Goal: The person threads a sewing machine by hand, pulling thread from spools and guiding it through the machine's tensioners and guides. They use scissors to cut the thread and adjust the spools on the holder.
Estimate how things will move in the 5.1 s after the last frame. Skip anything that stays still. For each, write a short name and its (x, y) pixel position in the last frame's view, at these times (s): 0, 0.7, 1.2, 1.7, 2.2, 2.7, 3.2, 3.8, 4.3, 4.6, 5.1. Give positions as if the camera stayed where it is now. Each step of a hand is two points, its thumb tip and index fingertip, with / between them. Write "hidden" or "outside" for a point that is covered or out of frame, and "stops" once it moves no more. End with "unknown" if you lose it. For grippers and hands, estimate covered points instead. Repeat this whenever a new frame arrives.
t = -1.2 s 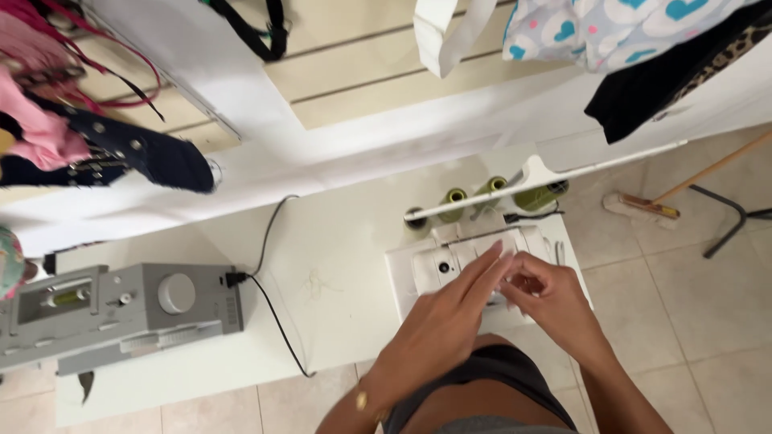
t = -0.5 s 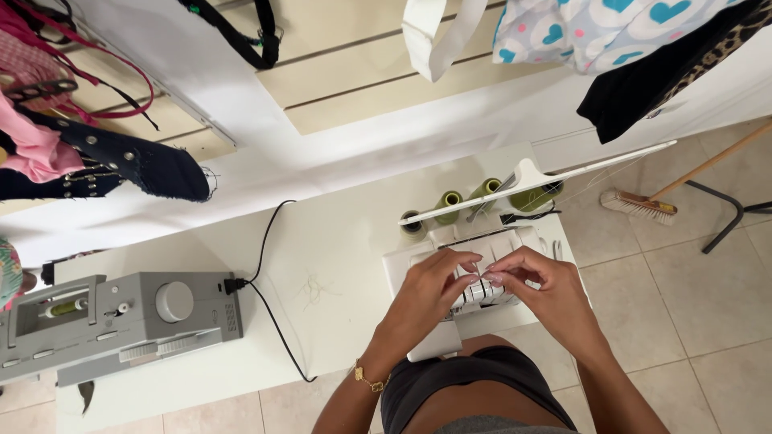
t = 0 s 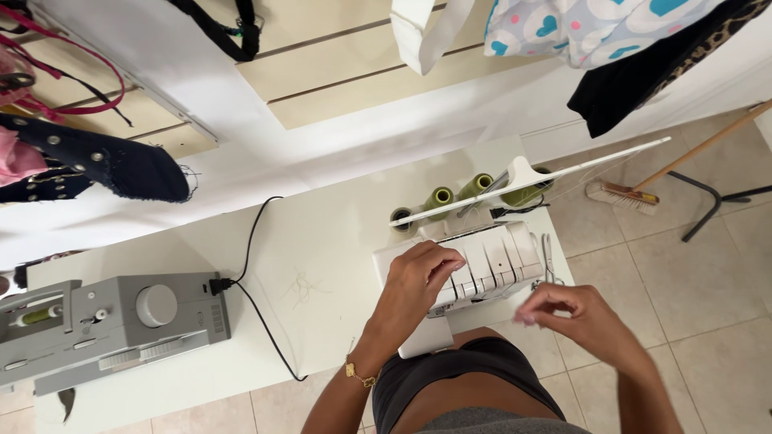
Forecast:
thin thread strand: (489, 289) (465, 255) (450, 258) (449, 258) (456, 260) (444, 258) (446, 258) (446, 257) (450, 269) (446, 260) (450, 261)
left hand: (458, 262)/(461, 265) (455, 262)/(463, 259) (444, 259)/(454, 252) (454, 264)/(458, 261) (447, 266)/(453, 259) (438, 256)/(441, 257) (437, 255)/(443, 254) (441, 260)/(445, 251) (442, 256)/(446, 256) (435, 254)/(443, 256) (447, 259)/(452, 256)
right hand: (525, 322)/(519, 321) (471, 258)/(467, 252) (460, 264)/(452, 264) (457, 262)/(450, 254) (465, 277)/(460, 262) (452, 268)/(448, 260) (458, 262)/(455, 255) (451, 254)/(451, 254) (452, 289)/(458, 295) (496, 337)/(503, 347) (450, 272)/(450, 266)

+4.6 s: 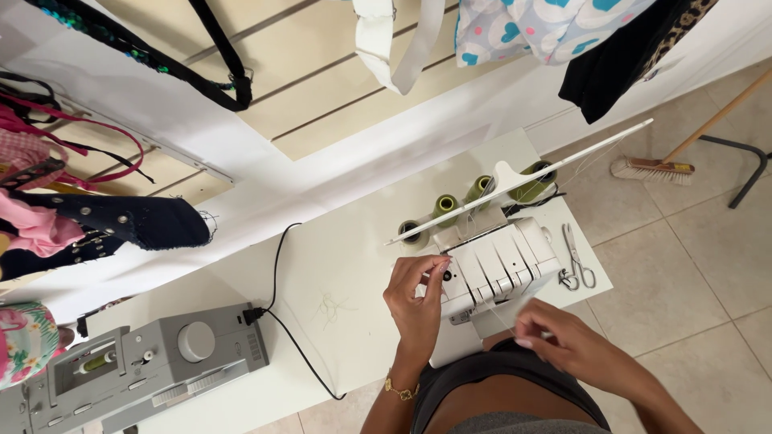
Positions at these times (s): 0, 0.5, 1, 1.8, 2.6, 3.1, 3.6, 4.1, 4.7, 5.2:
metal scissors: (574, 260) (574, 260) (574, 260) (574, 260) (590, 245) (575, 336) (514, 320) (515, 317) (632, 267) (579, 289)
thin thread strand: (456, 266) (459, 267) (464, 281) (448, 295) (452, 304) (452, 299) (450, 301) (455, 300) hidden hidden
left hand: (442, 262)/(450, 263) (454, 266)/(459, 262) (451, 264)/(456, 260) (443, 308)/(446, 292) (457, 320)/(438, 281) (457, 321)/(441, 273) (456, 325)/(445, 278) (461, 326)/(448, 275) (309, 296)/(303, 283) (357, 308)/(330, 302)
right hand: (518, 337)/(527, 346) (461, 277)/(461, 272) (476, 304)/(478, 311) (567, 273)/(561, 276) (587, 262)/(598, 254) (585, 339)/(538, 303) (514, 362)/(515, 338) (511, 355)/(523, 335) (632, 285)/(623, 265) (585, 294)/(587, 270)

